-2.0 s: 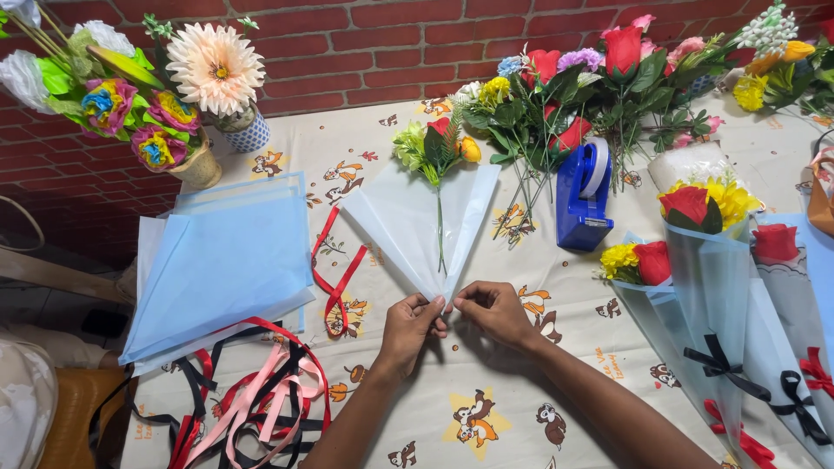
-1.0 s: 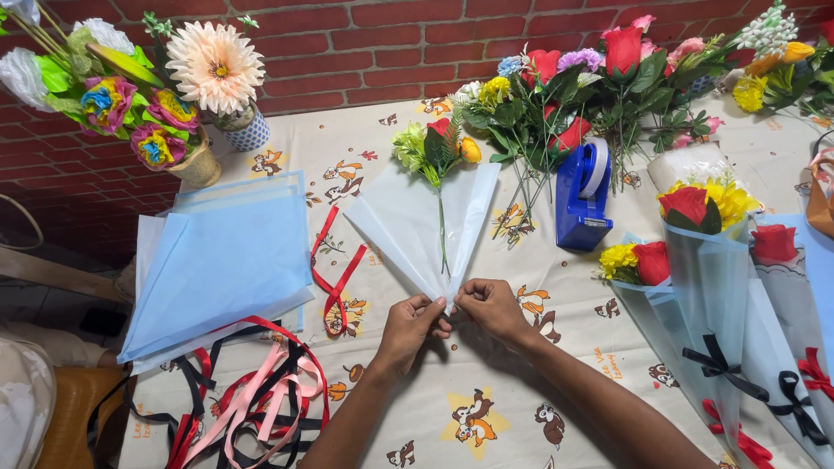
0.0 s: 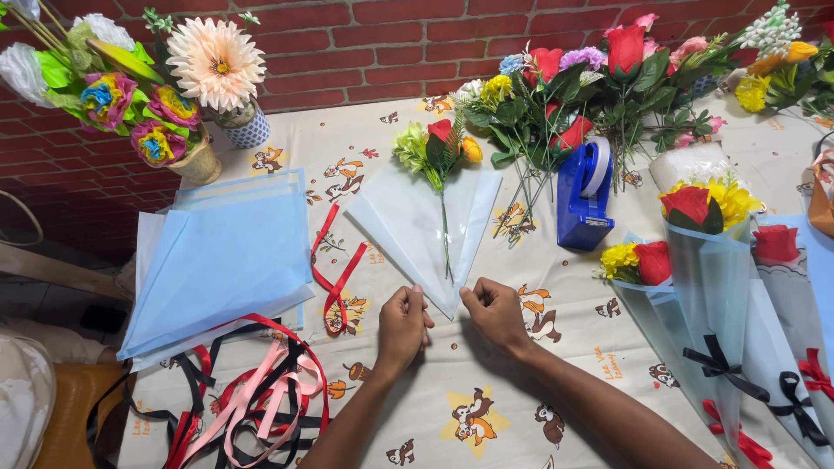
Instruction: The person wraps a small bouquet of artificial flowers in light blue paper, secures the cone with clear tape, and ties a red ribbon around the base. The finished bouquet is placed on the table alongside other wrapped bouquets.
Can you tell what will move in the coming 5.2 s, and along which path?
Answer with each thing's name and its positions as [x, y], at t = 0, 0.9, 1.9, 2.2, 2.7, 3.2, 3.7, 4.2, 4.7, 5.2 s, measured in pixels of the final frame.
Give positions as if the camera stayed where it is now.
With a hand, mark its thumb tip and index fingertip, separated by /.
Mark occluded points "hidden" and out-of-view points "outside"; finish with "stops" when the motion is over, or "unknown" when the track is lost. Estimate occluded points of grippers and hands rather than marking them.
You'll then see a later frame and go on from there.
small bunch of artificial flowers: [437, 151] [437, 151] [437, 151] [437, 151] [437, 151] [439, 158] [441, 169] [439, 176] stops
light blue wrapping paper sheet: [429, 233] [429, 233] [429, 233] [429, 233] [429, 233] [435, 235] [440, 247] [440, 255] [439, 245] [443, 269]
left hand: [417, 288]/[425, 308] [433, 296]/[428, 284] [430, 295]/[427, 282] [430, 296]/[427, 279] [454, 316]/[453, 309] [446, 317]/[455, 309] [408, 284]/[406, 271] [412, 287]/[380, 252] [410, 292]/[380, 255] [409, 291]/[370, 251]
right hand: [468, 291]/[471, 305] [606, 207]/[616, 192] [598, 226]/[599, 230] [599, 238]/[601, 238] [573, 230]/[585, 220] [468, 320]/[453, 278] [482, 337]/[475, 282] [480, 357]/[485, 284] [409, 264]/[408, 264] [393, 254]/[382, 234]

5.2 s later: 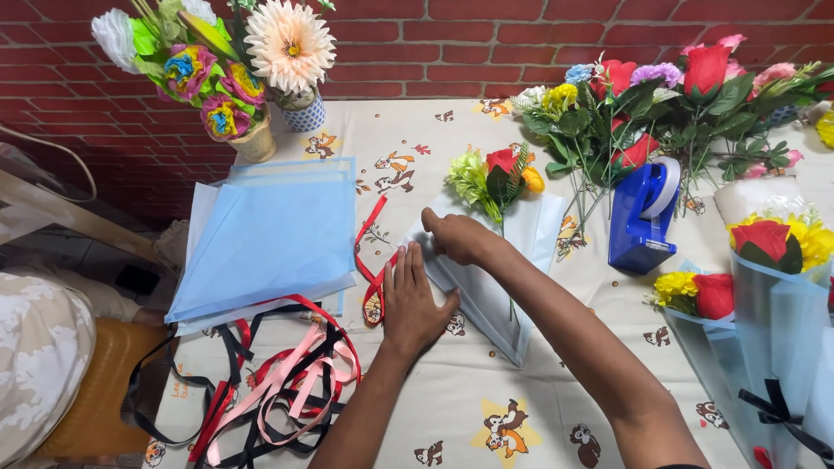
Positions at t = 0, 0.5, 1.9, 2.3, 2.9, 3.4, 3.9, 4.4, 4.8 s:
light blue wrapping paper sheet: [490, 274] [503, 248] [488, 279] [478, 275] [490, 257] [475, 245] stops
left hand: [458, 291]/[421, 246] [460, 289]/[424, 252] [457, 289]/[434, 251] [458, 281]/[430, 240] [523, 344]/[522, 329] [495, 318]/[488, 304] [499, 316]/[498, 307] [478, 303]/[482, 296] [494, 316]/[493, 304]
right hand: [439, 252]/[431, 232] [432, 251]/[424, 232] [441, 248]/[447, 226] [472, 246]/[475, 245] [570, 243]/[572, 237] [548, 256]/[546, 248] [523, 267]/[524, 239] stops

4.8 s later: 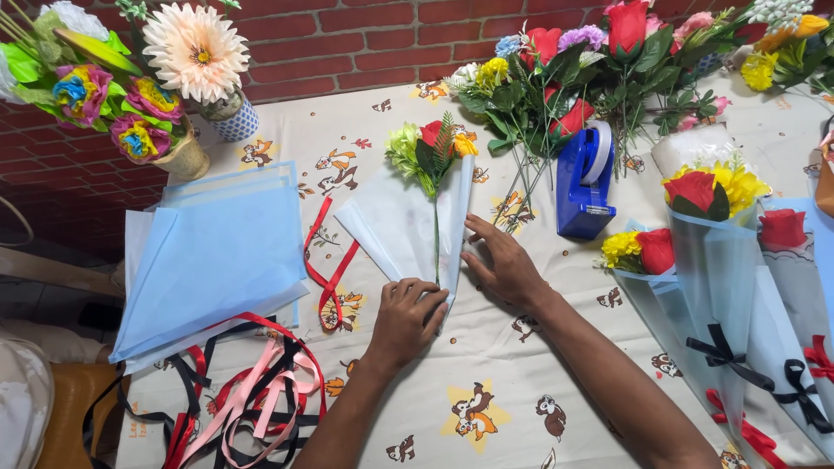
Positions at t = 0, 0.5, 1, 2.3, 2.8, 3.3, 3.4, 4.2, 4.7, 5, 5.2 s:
left hand: [447, 305]/[446, 292] [450, 306]/[444, 299] [442, 303]/[438, 306] [431, 305]/[430, 286] [435, 306]/[429, 281] [438, 310]/[430, 296] [434, 311]/[430, 298] [433, 321]/[431, 304] [434, 323]/[436, 319] [417, 333]/[436, 329] [431, 337]/[438, 335]
right hand: [465, 253]/[464, 220] [452, 260]/[447, 239] [449, 256]/[443, 235] [439, 151]/[439, 149] [416, 159]/[431, 156] [421, 160]/[442, 156] stops

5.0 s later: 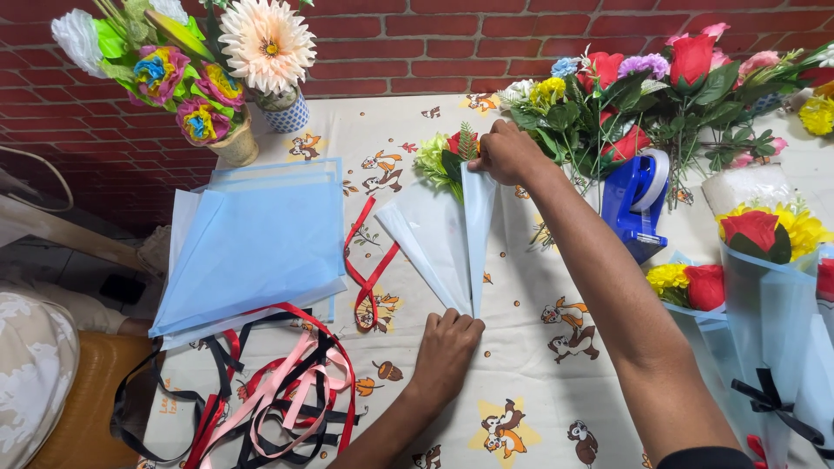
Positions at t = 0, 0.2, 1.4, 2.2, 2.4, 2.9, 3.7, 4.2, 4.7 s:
small bunch of artificial flowers: [448, 159] [448, 159] [448, 159] [448, 159] [448, 159] [448, 159] [448, 159] [448, 159] [478, 147]
light blue wrapping paper sheet: [450, 237] [450, 239] [450, 236] [447, 235] [451, 237] [452, 235] [471, 220] [472, 222] [476, 227]
left hand: [453, 340]/[473, 338] [467, 346]/[475, 344] [474, 346]/[477, 321] [476, 342]/[477, 326] [482, 335]/[480, 329] [481, 333]/[452, 307] [481, 334]/[477, 295] [491, 332]/[489, 301] [489, 327]/[476, 303]
right hand: [467, 166]/[489, 163] [466, 167]/[488, 164] [488, 160]/[484, 153] [489, 136]/[496, 131] [497, 226]/[493, 211] [477, 308]/[478, 269] [485, 306]/[482, 272] [492, 293]/[483, 274] [487, 294]/[490, 267]

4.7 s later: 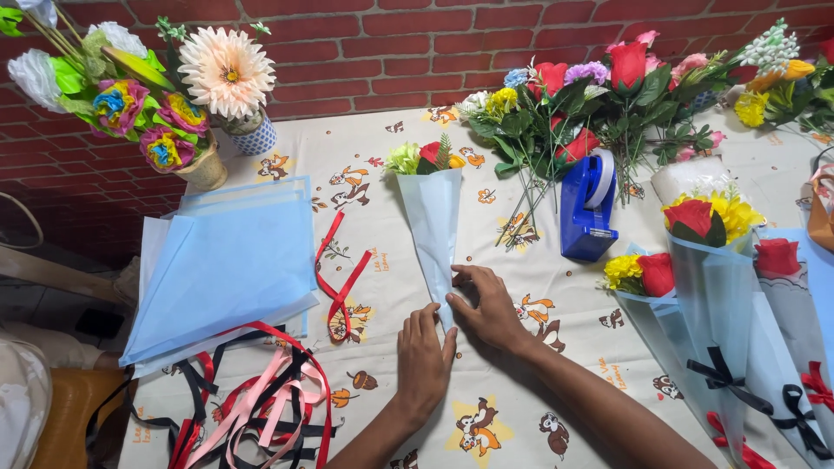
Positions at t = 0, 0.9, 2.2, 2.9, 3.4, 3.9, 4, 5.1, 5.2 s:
small bunch of artificial flowers: [426, 158] [421, 159] [423, 162] [426, 162] [423, 171] [383, 221] [374, 234] [377, 244] [372, 246]
light blue wrapping paper sheet: [434, 233] [434, 234] [434, 238] [435, 237] [443, 243] [429, 258] [420, 265] [428, 273] [426, 272]
left hand: [453, 329]/[440, 306] [461, 329]/[458, 330] [452, 320]/[468, 335] [466, 335]/[470, 345] [451, 322]/[455, 345] [399, 278]/[377, 257] [403, 281]/[372, 261] [417, 294]/[387, 267] [415, 292]/[384, 274]
right hand: [449, 297]/[451, 270] [447, 294]/[454, 279] [446, 300]/[454, 277] [445, 302]/[451, 280] [458, 298]/[457, 299] [505, 331]/[486, 312] [515, 343]/[481, 309] [522, 335]/[484, 307] [524, 332]/[486, 304]

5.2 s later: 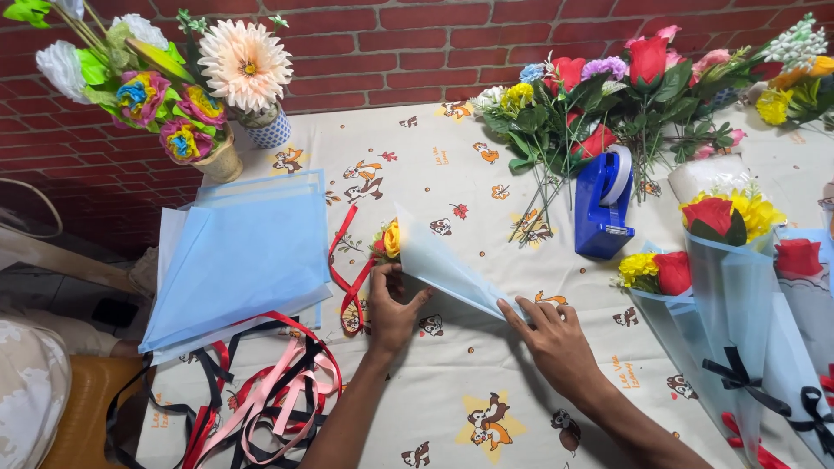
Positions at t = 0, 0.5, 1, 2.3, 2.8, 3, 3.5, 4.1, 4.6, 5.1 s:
small bunch of artificial flowers: [388, 241] [392, 246] [388, 253] [402, 257] [402, 257] [403, 257] [402, 256] [402, 256] [408, 256] [413, 258]
light blue wrapping paper sheet: [443, 267] [450, 272] [457, 281] [459, 276] [448, 275] [448, 275] [450, 272] [465, 275] [471, 275] [460, 275]
left hand: [432, 287]/[402, 269] [446, 291]/[419, 278] [444, 287]/[427, 295] [443, 295]/[429, 304] [443, 295]/[429, 303] [445, 292]/[431, 304] [440, 292]/[428, 299] [450, 294]/[429, 304] [451, 292]/[437, 308] [448, 290]/[449, 296]
right hand: [540, 330]/[503, 301] [541, 320]/[514, 296] [569, 282]/[568, 276] [442, 307]/[441, 298] [441, 303]/[453, 286] [441, 304]/[454, 291] [437, 298]/[454, 294] [459, 293]/[469, 290] [450, 298]/[454, 294] [452, 300]/[461, 293]

